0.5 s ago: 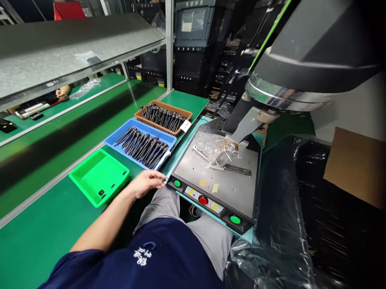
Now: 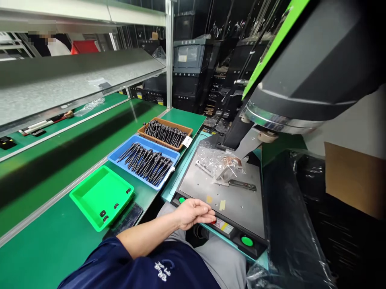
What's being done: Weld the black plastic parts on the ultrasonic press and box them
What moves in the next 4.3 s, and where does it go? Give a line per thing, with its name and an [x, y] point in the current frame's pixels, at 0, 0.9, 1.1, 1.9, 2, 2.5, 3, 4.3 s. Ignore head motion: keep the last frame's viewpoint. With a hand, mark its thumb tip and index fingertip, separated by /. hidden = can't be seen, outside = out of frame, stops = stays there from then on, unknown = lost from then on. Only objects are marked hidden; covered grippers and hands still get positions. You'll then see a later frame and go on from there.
black plastic rod with knobbed head: hidden [209, 228] [215, 219] [224, 217] [225, 218] [225, 213] [251, 218] [244, 171]
left hand: [210, 208]/[211, 210] [215, 202]/[220, 206] [216, 199]/[223, 201] [222, 201]/[228, 197] [222, 201]/[228, 197] [225, 204]/[225, 197] [241, 194]/[240, 182] [235, 180]/[232, 167]

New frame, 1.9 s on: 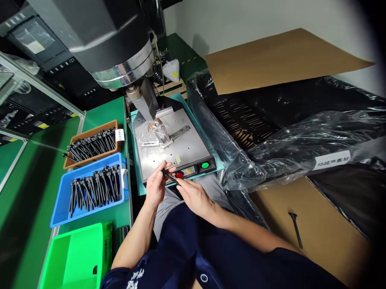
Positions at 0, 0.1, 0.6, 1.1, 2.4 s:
black plastic rod with knobbed head: [173, 178] [173, 179] [172, 174] [188, 160] [162, 132]
left hand: [161, 172]/[165, 162] [160, 172]/[165, 162] [166, 170]/[165, 164] [172, 151]/[169, 142] [156, 148]/[151, 139]
right hand: [180, 186]/[173, 180] [178, 187]/[172, 184] [173, 178]/[168, 173] [184, 147]/[186, 144] [161, 133]/[159, 127]

